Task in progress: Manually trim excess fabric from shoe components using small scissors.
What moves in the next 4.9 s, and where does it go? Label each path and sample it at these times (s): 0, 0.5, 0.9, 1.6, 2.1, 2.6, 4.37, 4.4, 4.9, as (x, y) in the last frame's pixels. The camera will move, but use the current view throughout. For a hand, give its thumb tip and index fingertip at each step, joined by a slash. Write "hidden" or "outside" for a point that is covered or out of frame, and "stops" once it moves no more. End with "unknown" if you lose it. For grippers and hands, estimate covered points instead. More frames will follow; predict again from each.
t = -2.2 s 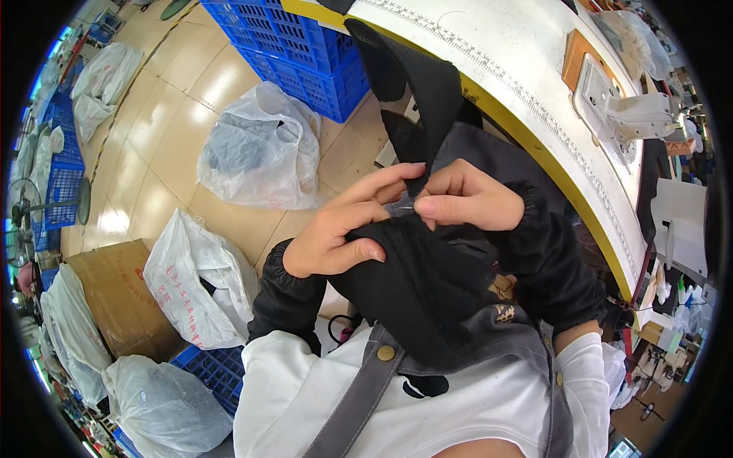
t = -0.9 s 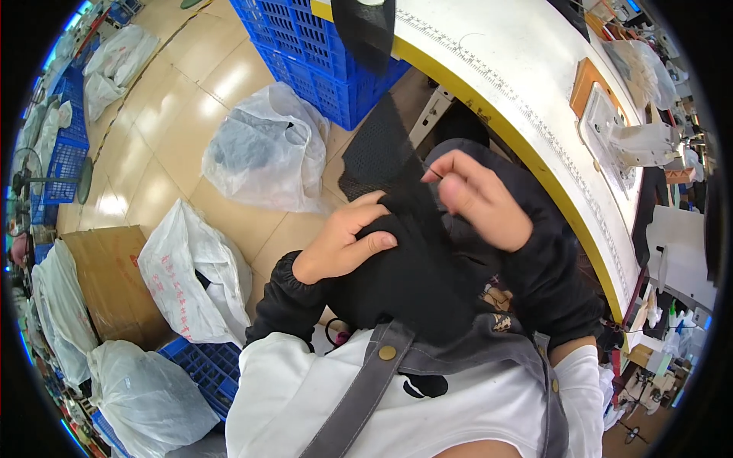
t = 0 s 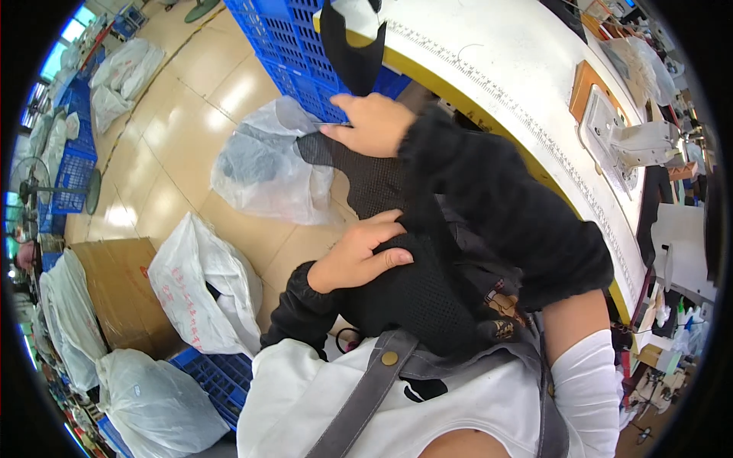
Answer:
stack of black mesh fabric pieces: (415, 292) (367, 276) (404, 287) (401, 294) (397, 294) (391, 296) (397, 288) stops
small thread snips: (418, 225) (424, 250) (454, 240) (454, 236) (421, 217) (414, 175) hidden hidden (445, 239)
black mesh shoe piece: (353, 55) (401, 90) (405, 146) (388, 146) (390, 143) (379, 140) (348, 162) (342, 160) hidden
black mesh shoe piece: hidden hidden (310, 48) (310, 48) (310, 48) (310, 48) (310, 48) (310, 48) (350, 107)
left hand: (408, 262)/(401, 243) (328, 233)/(352, 222) (392, 248)/(400, 233) (391, 266)/(394, 244) (379, 273)/(400, 241) (392, 275)/(404, 243) (392, 256)/(380, 232) (378, 253)/(370, 228) (374, 245)/(393, 225)
right hand: (329, 130)/(342, 111) (428, 243)/(411, 232) (430, 255)/(436, 230) (428, 254)/(430, 239) (426, 210)/(430, 243) (431, 201)/(427, 182) (331, 113)/(358, 122) (341, 106)/(366, 123) (442, 251)/(425, 234)

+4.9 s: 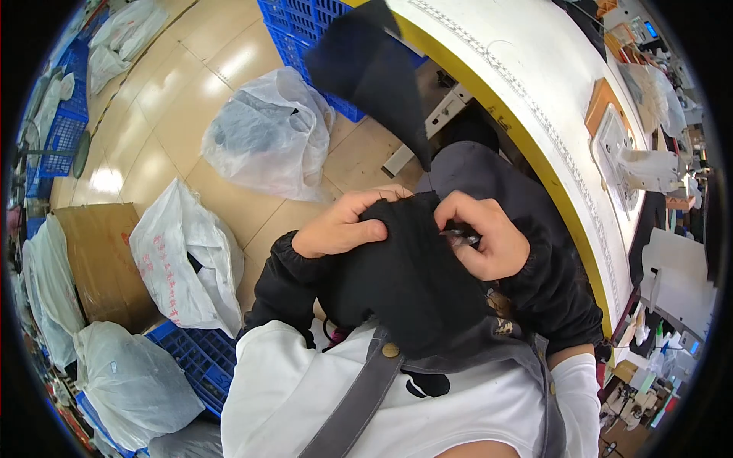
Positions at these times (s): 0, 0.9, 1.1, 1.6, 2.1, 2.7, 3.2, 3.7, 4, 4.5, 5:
stack of black mesh fabric pieces: (407, 275) (420, 279) (422, 280) (419, 281) (416, 267) (422, 285) (425, 285) (401, 251) (418, 285) (431, 286) (427, 289)
small thread snips: (460, 235) (471, 244) (461, 207) (477, 139) (456, 191) (437, 177) (397, 81) (483, 214) (478, 246) (472, 208) (435, 193)
black mesh shoe piece: (376, 80) (418, 93) (419, 93) (417, 95) (418, 140) (412, 140) (411, 139) hidden hidden hidden hidden
black mesh shoe piece: hidden hidden hidden hidden (429, 16) (429, 16) (429, 16) (457, 63) (477, 101) (470, 94) (469, 91)
left hand: (387, 231)/(405, 211) (405, 281)/(395, 229) (409, 276)/(395, 230) (405, 282)/(395, 233) (399, 261)/(398, 210) (414, 271)/(407, 227) (419, 271)/(411, 228) (365, 232)/(384, 190) (414, 267)/(420, 223) (416, 276)/(416, 221) (407, 279)/(414, 230)
right hand: (455, 247)/(441, 227) (453, 251)/(453, 239) (467, 208)/(458, 226) (471, 153)/(476, 178) (438, 200)/(445, 185) (441, 176)/(456, 206) (395, 84)/(404, 65) (464, 208)/(464, 206) (465, 254)/(462, 247) (473, 216)/(464, 208) (446, 189)/(454, 223)

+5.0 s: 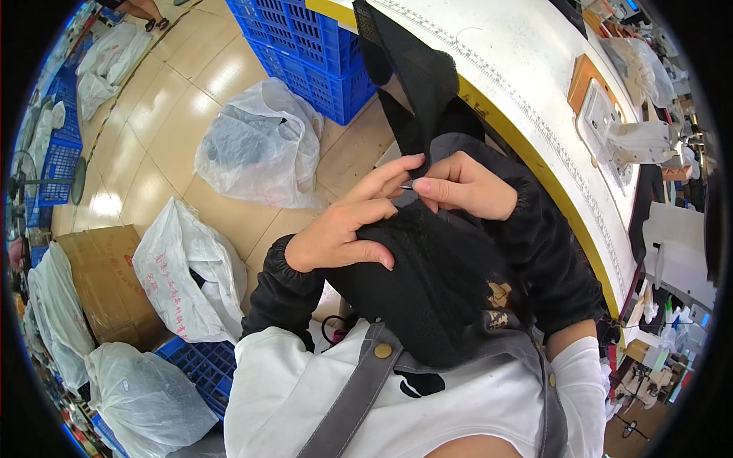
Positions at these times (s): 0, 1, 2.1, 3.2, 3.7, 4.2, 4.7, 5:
stack of black mesh fabric pieces: (412, 284) (412, 281) (406, 285) (417, 274) (421, 276) (426, 280) stops
small thread snips: (412, 188) (453, 202) (457, 73) (460, 238) (466, 231) (429, 187) (438, 153) (449, 164)
black mesh shoe piece: (412, 80) (378, 134) (381, 131) hidden hidden hidden hidden hidden
black mesh shoe piece: hidden (363, 6) (363, 6) (421, 63) (412, 69) (427, 74) (419, 70) (453, 80)
left hand: (390, 276)/(395, 227) (398, 266)/(398, 220) (387, 273)/(391, 228) (399, 260)/(418, 208) (406, 284)/(407, 215) (396, 291)/(408, 229) (393, 297)/(408, 234) (389, 294)/(409, 228)
right hand: (421, 182)/(436, 215) (425, 208)/(432, 182) (433, 95)/(428, 101) (459, 239)/(440, 186) (449, 242)/(444, 213) (438, 186)/(446, 220) (445, 110)/(408, 124) (489, 92)/(462, 96)

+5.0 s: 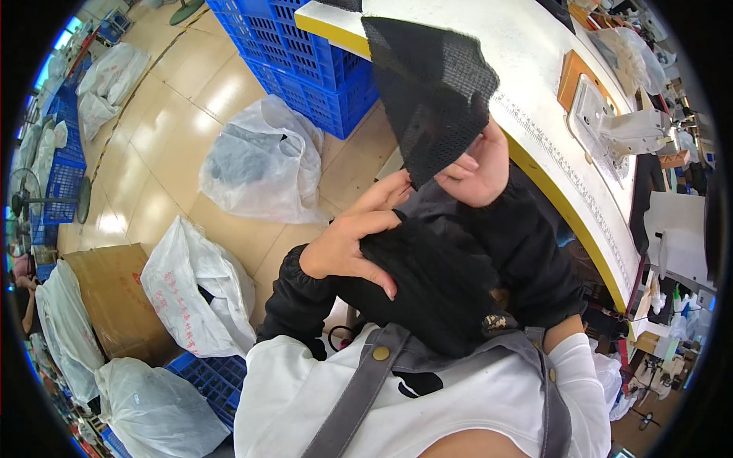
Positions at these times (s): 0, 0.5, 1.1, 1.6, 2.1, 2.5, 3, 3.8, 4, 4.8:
stack of black mesh fabric pieces: (426, 286) (421, 291) (414, 289) (411, 292) (396, 279) (413, 291) (415, 290) (418, 293) (415, 291) (416, 287)
small thread snips: (442, 172) (462, 191) (405, 158) (415, 63) (392, 82) (438, 254) (447, 254) (402, 202) (440, 175) (431, 195)
black mesh shoe piece: (433, 92) (377, 137) (372, 152) (359, 141) (398, 152) hidden hidden hidden hidden hidden
black mesh shoe piece: (341, 5) (341, 5) (341, 5) (341, 5) (341, 5) (403, 98) (404, 103) (393, 95) (383, 100) (373, 156)
left hand: (390, 300)/(406, 236) (379, 299)/(396, 224) (401, 287)/(396, 228) (402, 288)/(396, 229) (360, 288)/(372, 224) (377, 295)/(397, 231) (391, 289)/(404, 225) (387, 299)/(396, 239) (388, 297)/(396, 237) (387, 288)/(378, 229)
right hand: (477, 98)/(450, 105) (429, 201)/(437, 179) (406, 150)/(426, 179) (387, 77)/(395, 88) (374, 105)/(387, 108) (441, 254)/(418, 220) (448, 257)/(431, 227) (412, 203)/(427, 230) (421, 183)/(433, 174) (420, 201)/(428, 207)

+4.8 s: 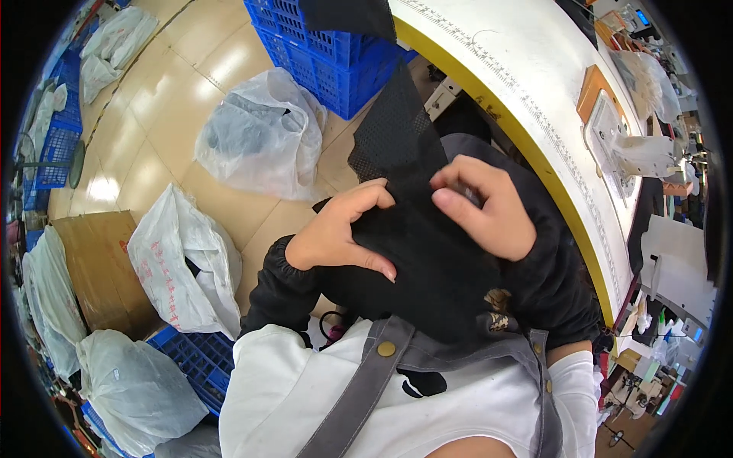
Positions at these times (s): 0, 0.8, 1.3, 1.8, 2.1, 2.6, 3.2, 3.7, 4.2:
stack of black mesh fabric pieces: (421, 281) (417, 279) (417, 278) (411, 270) (421, 280) (425, 281) (428, 283) (421, 280) (419, 283)
small thread snips: (449, 187) (421, 168) (437, 205) (449, 239) (450, 249) (422, 205) (383, 126) (452, 174) (411, 147)
black mesh shoe piece: (395, 137) (390, 116) (391, 129) hidden hidden hidden hidden hidden hidden
black mesh shoe piece: (349, 16) (349, 16) (349, 16) (404, 75) (416, 108) (414, 98) (397, 80) (389, 134) (381, 119)
left hand: (391, 278)/(387, 215) (393, 284)/(391, 218) (388, 282)/(382, 220) (373, 277)/(388, 203) (396, 280)/(412, 212) (390, 297)/(405, 229) (401, 287)/(411, 223) (387, 281)/(393, 214) (390, 287)/(397, 219)
right hand: (438, 192)/(443, 199) (432, 146)/(453, 187) (367, 73)/(392, 89) (456, 237)/(436, 206) (452, 248)/(445, 218) (432, 199)/(440, 230) (379, 147)/(388, 135) (456, 174)/(450, 200) (414, 138)/(434, 167)

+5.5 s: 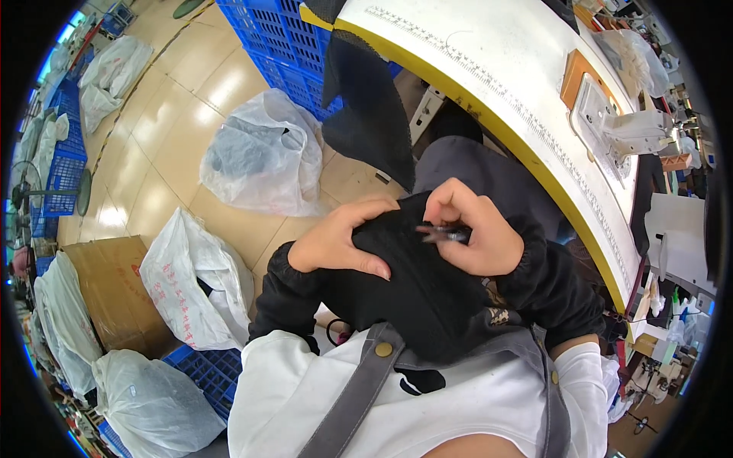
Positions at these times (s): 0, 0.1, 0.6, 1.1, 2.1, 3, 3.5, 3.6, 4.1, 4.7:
stack of black mesh fabric pieces: (412, 284) (415, 278) (416, 281) (409, 285) (404, 276) (399, 264) (397, 284) (401, 280) (405, 275) (397, 244)
small thread snips: (444, 234) (445, 208) (390, 192) (345, 106) (383, 50) (416, 158) (433, 235) (434, 235) (405, 177) (467, 178)
black mesh shoe piece: (369, 109) (370, 94) (361, 100) (353, 98) (364, 95) (395, 161) hidden hidden hidden hidden
black mesh shoe piece: (325, 9) (325, 9) (325, 9) (325, 9) (325, 9) (325, 9) (371, 88) (358, 89) (369, 82) (293, 28)
left hand: (387, 280)/(397, 216) (386, 291)/(387, 221) (389, 287)/(387, 228) (398, 289)/(397, 229) (372, 278)/(385, 219) (345, 240)/(420, 198) (351, 280)/(381, 217) (362, 280)/(387, 214) (367, 270)/(390, 210) (345, 234)/(354, 172)
right hand: (439, 240)/(433, 213) (437, 220)/(433, 206) (401, 191)/(421, 214) (357, 101)/(381, 105) (375, 68)/(373, 54) (428, 151)/(415, 156) (424, 244)/(415, 235) (427, 245)/(419, 238) (413, 170)/(425, 200) (444, 193)/(434, 179)

